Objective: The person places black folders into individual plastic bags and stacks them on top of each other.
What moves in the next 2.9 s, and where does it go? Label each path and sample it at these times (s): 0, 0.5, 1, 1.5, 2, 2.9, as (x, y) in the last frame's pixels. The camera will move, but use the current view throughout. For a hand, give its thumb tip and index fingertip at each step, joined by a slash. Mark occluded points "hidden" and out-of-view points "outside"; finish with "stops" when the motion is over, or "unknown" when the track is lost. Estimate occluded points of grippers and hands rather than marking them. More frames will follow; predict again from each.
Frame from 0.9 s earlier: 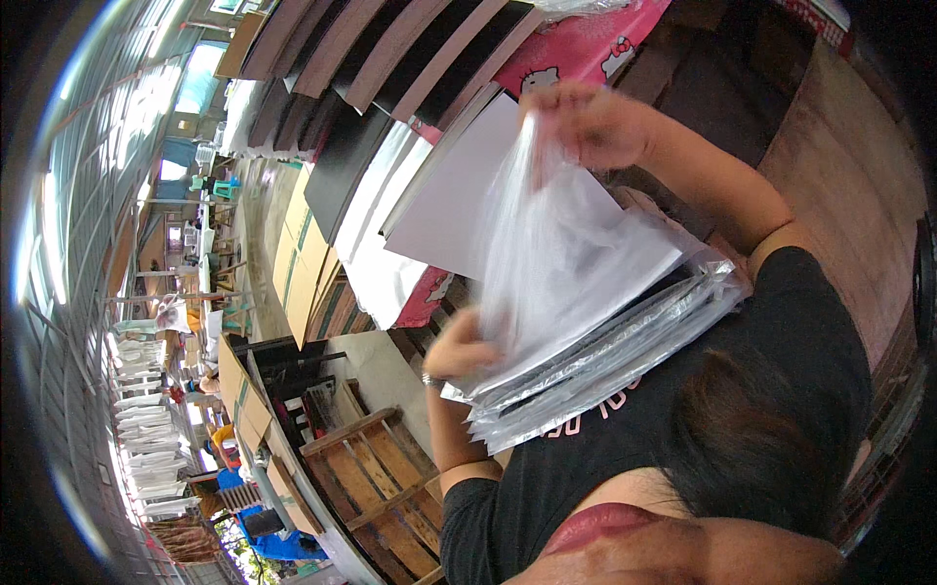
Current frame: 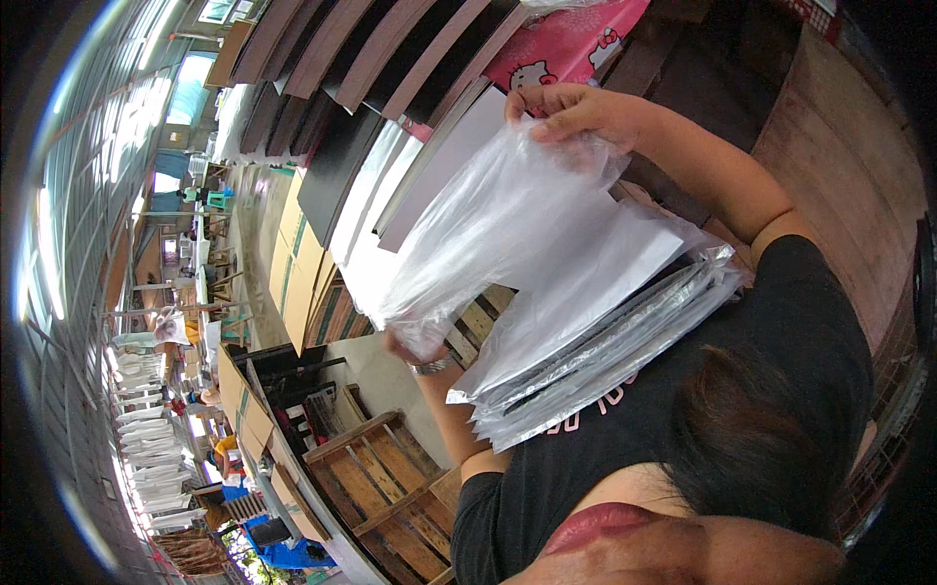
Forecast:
clear plastic bag: (490, 227) (501, 222) (582, 287) (579, 300) stops
black folder with a pale side: (476, 197) (508, 225) (582, 280) (579, 297) stops
clear plastic bag: (363, 234) (363, 234) (363, 234) (360, 250) (337, 201) (441, 338)
left hand: (389, 329)/(395, 288) (393, 292)/(386, 286) (518, 296)/(525, 296) (390, 269)/(385, 264) (254, 240)/(254, 231) (341, 276)/(324, 253)
right hand: (534, 128)/(507, 114) (543, 148)/(528, 136) (615, 192)/(608, 191) (572, 158)/(561, 153) (451, 98)/(456, 101) (422, 243)/(422, 236)

